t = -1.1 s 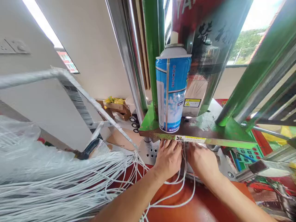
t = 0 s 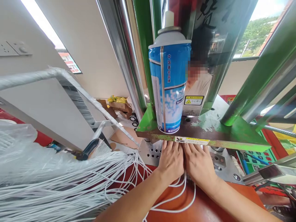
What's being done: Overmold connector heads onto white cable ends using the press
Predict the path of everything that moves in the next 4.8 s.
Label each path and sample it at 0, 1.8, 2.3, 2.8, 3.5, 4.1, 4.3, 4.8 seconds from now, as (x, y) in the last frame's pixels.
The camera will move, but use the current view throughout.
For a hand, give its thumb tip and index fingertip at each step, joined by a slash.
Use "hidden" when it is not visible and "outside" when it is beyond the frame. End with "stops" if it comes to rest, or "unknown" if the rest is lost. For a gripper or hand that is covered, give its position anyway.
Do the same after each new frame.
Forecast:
bunch of four white cables: (185, 182) (186, 166) stops
right hand: (185, 151)/(182, 143) (208, 217)/(203, 185) unknown

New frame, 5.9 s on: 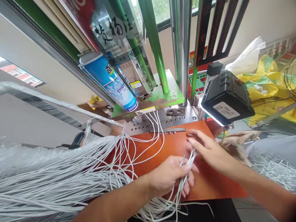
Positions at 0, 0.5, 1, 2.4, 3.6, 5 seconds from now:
steel connector holder bar: (168, 130) (174, 134) (186, 141) (186, 142) (185, 142) (180, 145)
bunch of four white cables: (185, 173) (172, 156) (175, 160) (174, 159) (173, 161) (177, 164)
left hand: (195, 164)/(197, 172) (183, 145)/(181, 147) (190, 149)/(184, 158) (189, 148)/(176, 152) (178, 140)/(179, 146) (150, 133)/(153, 138)
right hand: (186, 143)/(183, 138) (182, 137)/(181, 138) (193, 151)/(190, 149) (193, 153)/(188, 147) (193, 153)/(186, 145) (190, 153)/(188, 149)

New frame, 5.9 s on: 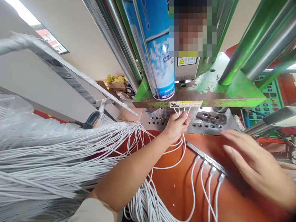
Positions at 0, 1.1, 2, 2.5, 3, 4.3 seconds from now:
steel connector holder bar: hidden (186, 99) (209, 145) (214, 145) stops
bunch of four white cables: (181, 126) (180, 122) (194, 202) (206, 204) outside (124, 127)
left hand: (191, 111)/(192, 117) (188, 105)/(189, 112) (211, 215)/(206, 213) (217, 215)/(206, 216) outside (165, 159)/(158, 138)
right hand: (227, 152)/(219, 137) (193, 95)/(196, 88) (231, 153)/(223, 145) (292, 178)/(269, 172) outside/(286, 213) (238, 190)/(230, 176)

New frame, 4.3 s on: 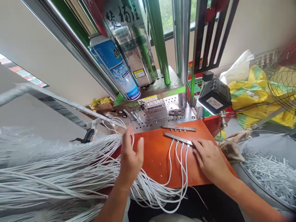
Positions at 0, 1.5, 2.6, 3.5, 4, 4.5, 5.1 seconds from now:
bunch of four white cables: (179, 159) (158, 118) (160, 128) (158, 121) stops
left hand: (144, 138)/(138, 127) (155, 113)/(158, 107) (155, 115)/(157, 107) unknown

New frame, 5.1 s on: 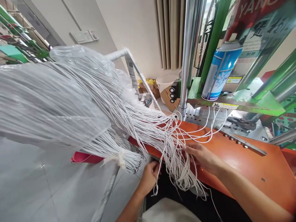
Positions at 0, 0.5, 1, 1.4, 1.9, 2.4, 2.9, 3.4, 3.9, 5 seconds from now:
steel connector holder bar: (241, 142) (241, 142) (241, 142) (241, 142) (241, 142) (241, 142) (239, 142) (247, 155) (249, 156) (252, 157)
bunch of four white cables: (186, 150) (226, 174) outside (289, 207) (263, 185) (242, 169) (230, 152) (238, 165) stops
left hand: (162, 164)/(162, 171) (158, 160)/(159, 166) outside/(285, 221) (257, 181)/(243, 188) (276, 218)/(267, 216) (264, 167)/(257, 175) (246, 148)/(242, 151) (266, 167)/(248, 168) (267, 165)/(249, 168) (257, 156)/(249, 162)

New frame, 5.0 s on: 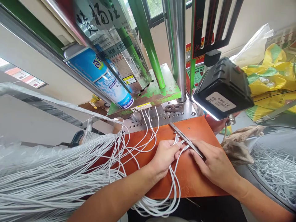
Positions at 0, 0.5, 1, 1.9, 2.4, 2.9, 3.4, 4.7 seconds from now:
bunch of four white cables: (175, 160) (172, 160) (174, 158) (173, 157) (172, 154) (172, 153) (172, 153) (172, 158)
left hand: (184, 142)/(184, 150) (180, 138)/(177, 146) (187, 140)/(185, 152) (186, 137)/(184, 148) (175, 134)/(171, 144) (177, 134)/(173, 144) (175, 133)/(174, 142) (169, 138)/(170, 142)
right hand: (193, 151)/(190, 151) (196, 147)/(191, 142) (194, 148)/(190, 143) (192, 150)/(186, 143) (193, 147)/(189, 141) (194, 148)/(189, 139) (194, 147)/(189, 138) (191, 148)/(189, 143)

